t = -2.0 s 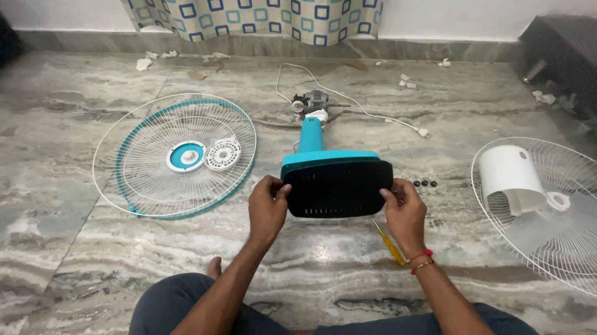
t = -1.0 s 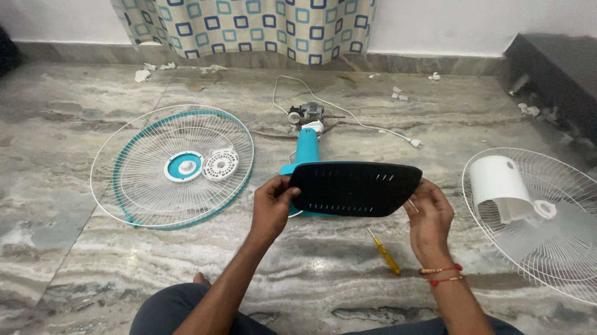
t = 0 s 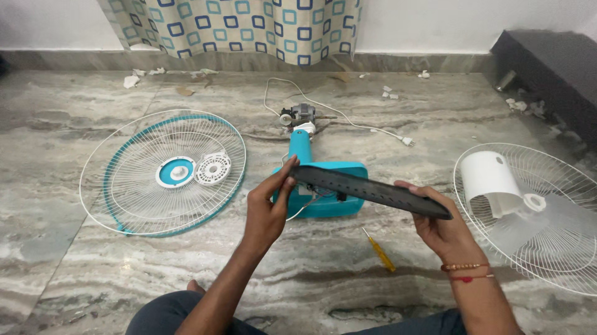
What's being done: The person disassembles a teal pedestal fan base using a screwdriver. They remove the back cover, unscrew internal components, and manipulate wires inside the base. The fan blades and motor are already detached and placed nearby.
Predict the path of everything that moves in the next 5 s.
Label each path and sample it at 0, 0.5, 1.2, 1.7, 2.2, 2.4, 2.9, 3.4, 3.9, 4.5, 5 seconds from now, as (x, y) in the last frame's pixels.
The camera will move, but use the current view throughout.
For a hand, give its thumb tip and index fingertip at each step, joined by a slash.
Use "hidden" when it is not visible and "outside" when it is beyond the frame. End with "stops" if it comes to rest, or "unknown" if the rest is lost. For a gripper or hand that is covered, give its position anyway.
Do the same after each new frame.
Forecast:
black vented base cover: (370, 191) (352, 168) (324, 171) (327, 163) (341, 165) (354, 167) (459, 183) outside outside outside outside
teal fan base with stem and motor: (315, 181) (315, 181) (315, 181) (315, 181) (315, 181) (315, 181) (326, 189) (363, 181) (392, 180) (397, 175) (392, 176)
left hand: (291, 183)/(292, 158) (277, 169)/(287, 163) (287, 177)/(278, 163) (289, 177)/(277, 165) (295, 177)/(291, 161) (303, 184)/(292, 159) (330, 183)/(322, 149) (347, 183)/(338, 150) (350, 185)/(342, 153) stops
right hand: (419, 191)/(402, 187) (405, 181)/(403, 165) (383, 184)/(376, 176) (366, 194)/(393, 167) (382, 198)/(383, 188) (397, 196)/(398, 187) (498, 218)/(498, 209) outside outside outside outside/(595, 293)

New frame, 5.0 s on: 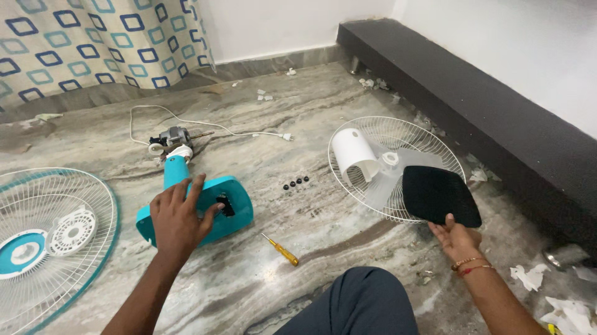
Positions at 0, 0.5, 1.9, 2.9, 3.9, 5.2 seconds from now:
black vented base cover: (440, 195) (437, 197) (362, 182) stops
teal fan base with stem and motor: (194, 202) (191, 205) (150, 217) (166, 209) (176, 209) (197, 207)
left hand: (221, 206)/(201, 176) (219, 207)/(200, 176) (158, 225)/(113, 195) (138, 214)/(135, 201) (139, 214)/(139, 219) (197, 184)/(157, 169)
right hand: (448, 216)/(446, 224) (443, 220)/(434, 229) (285, 190)/(279, 197) (240, 208)/(241, 200) (255, 199)/(258, 194) (252, 215)/(246, 216)

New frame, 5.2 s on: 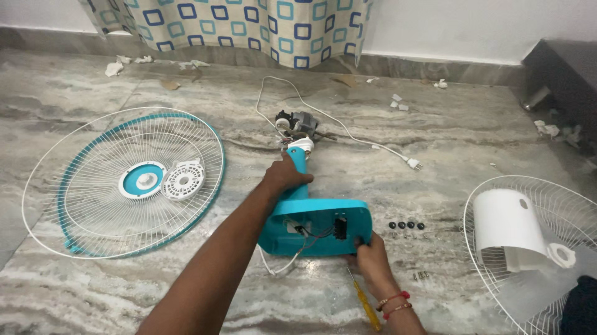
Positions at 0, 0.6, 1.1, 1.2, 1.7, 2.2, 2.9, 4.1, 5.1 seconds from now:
teal fan base with stem and motor: (313, 216) (324, 205) (330, 204) (327, 204) (295, 216) (295, 212) (276, 217) (275, 229) (286, 226)
left hand: (311, 181)/(279, 151) (312, 168)/(297, 165) (320, 165)/(324, 159) (318, 165)/(320, 160) (297, 176)/(294, 171) (273, 154)/(259, 145) (281, 141)/(276, 145) (272, 149)/(266, 161) (273, 161)/(266, 166)
right hand: (358, 241)/(350, 237) (384, 210)/(374, 207) (369, 213)/(374, 204) (366, 214)/(370, 203) (340, 224)/(342, 207) (342, 217)/(341, 198) (310, 224)/(300, 192) (313, 222)/(295, 208) (339, 218)/(325, 200)

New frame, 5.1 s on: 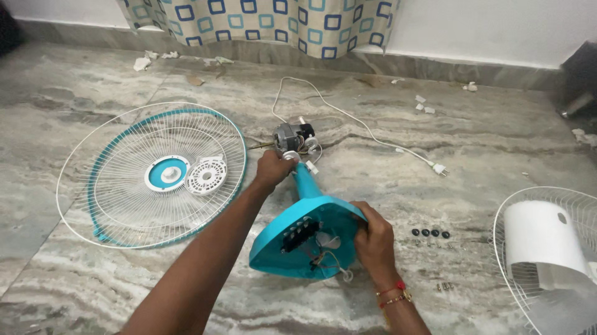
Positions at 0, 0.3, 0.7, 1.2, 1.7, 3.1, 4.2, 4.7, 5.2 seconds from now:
teal fan base with stem and motor: (308, 230) (307, 220) (310, 219) (317, 228) (328, 237) (327, 230) (327, 226) (329, 227) (332, 225)
yellow screwdriver: (385, 317) (385, 317) (385, 317) (385, 317) (385, 317) (370, 249) (399, 241) (388, 241) (362, 256)
left hand: (296, 162)/(288, 166) (303, 162)/(303, 156) (296, 161)/(294, 153) (285, 217)/(291, 193) (278, 229)/(285, 217) (289, 209)/(297, 193) (280, 199)/(295, 188) stops
right hand: (365, 225)/(351, 206) (364, 220)/(356, 200) (365, 216)/(357, 201) (362, 231)/(371, 211) (389, 299)/(408, 283) (358, 242)/(367, 238) (389, 236)/(398, 237) (384, 240)/(387, 235) (356, 246)/(361, 233)

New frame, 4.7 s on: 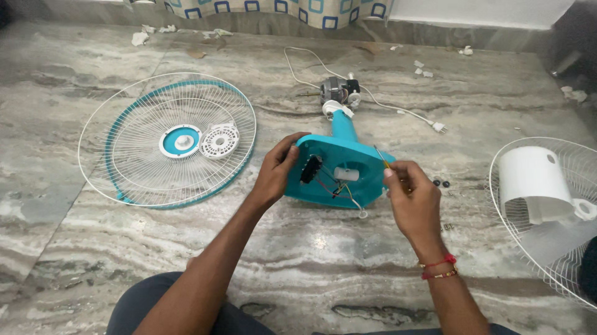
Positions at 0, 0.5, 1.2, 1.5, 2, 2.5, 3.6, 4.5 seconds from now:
yellow screwdriver: (392, 169) (369, 190) (363, 181) (354, 201) (345, 214) (367, 204) (423, 188) (379, 198)
left hand: (299, 146)/(309, 135) (298, 146)/(308, 135) (303, 146)/(311, 131) (321, 140)/(324, 121) (323, 141)/(324, 123) (321, 142)/(322, 123) (298, 149)/(303, 135) (280, 144)/(290, 141)
right hand: (388, 172)/(390, 169) (362, 184)/(366, 174) (358, 180)/(362, 166) (343, 199)/(351, 183) (352, 210)/(344, 192) (355, 192)/(359, 188) (404, 197)/(407, 184) (368, 214)/(371, 201)

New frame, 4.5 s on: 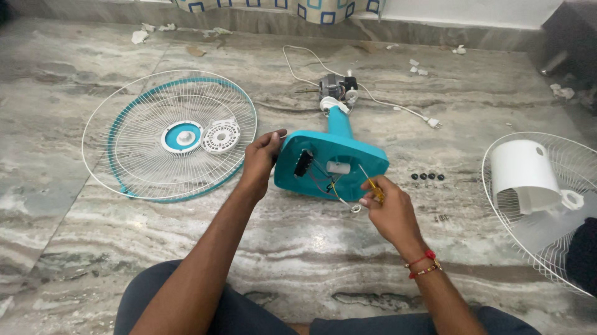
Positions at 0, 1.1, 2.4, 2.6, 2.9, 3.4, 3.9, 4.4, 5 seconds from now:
teal fan base with stem and motor: (330, 162) (335, 156) (349, 159) (349, 160) (349, 159) (348, 156) (350, 144) stops
yellow screwdriver: (372, 185) (330, 171) (346, 175) (346, 175) (342, 169) (343, 170) (344, 147) (345, 156) (343, 154)
left hand: (277, 135)/(286, 133) (294, 138)/(302, 131) (311, 149)/(319, 134) (312, 150)/(319, 135) (313, 149)/(321, 132) (311, 140)/(318, 131) (309, 121)/(314, 110) (312, 125)/(315, 113) (318, 128)/(319, 117)
right hand: (362, 201)/(365, 189) (332, 176)/(334, 170) (342, 176)/(346, 169) (342, 177)/(346, 168) (340, 176)/(344, 167) (340, 169)/(343, 166) (343, 151)/(347, 140) (340, 154)/(345, 148) (342, 162)/(348, 154)

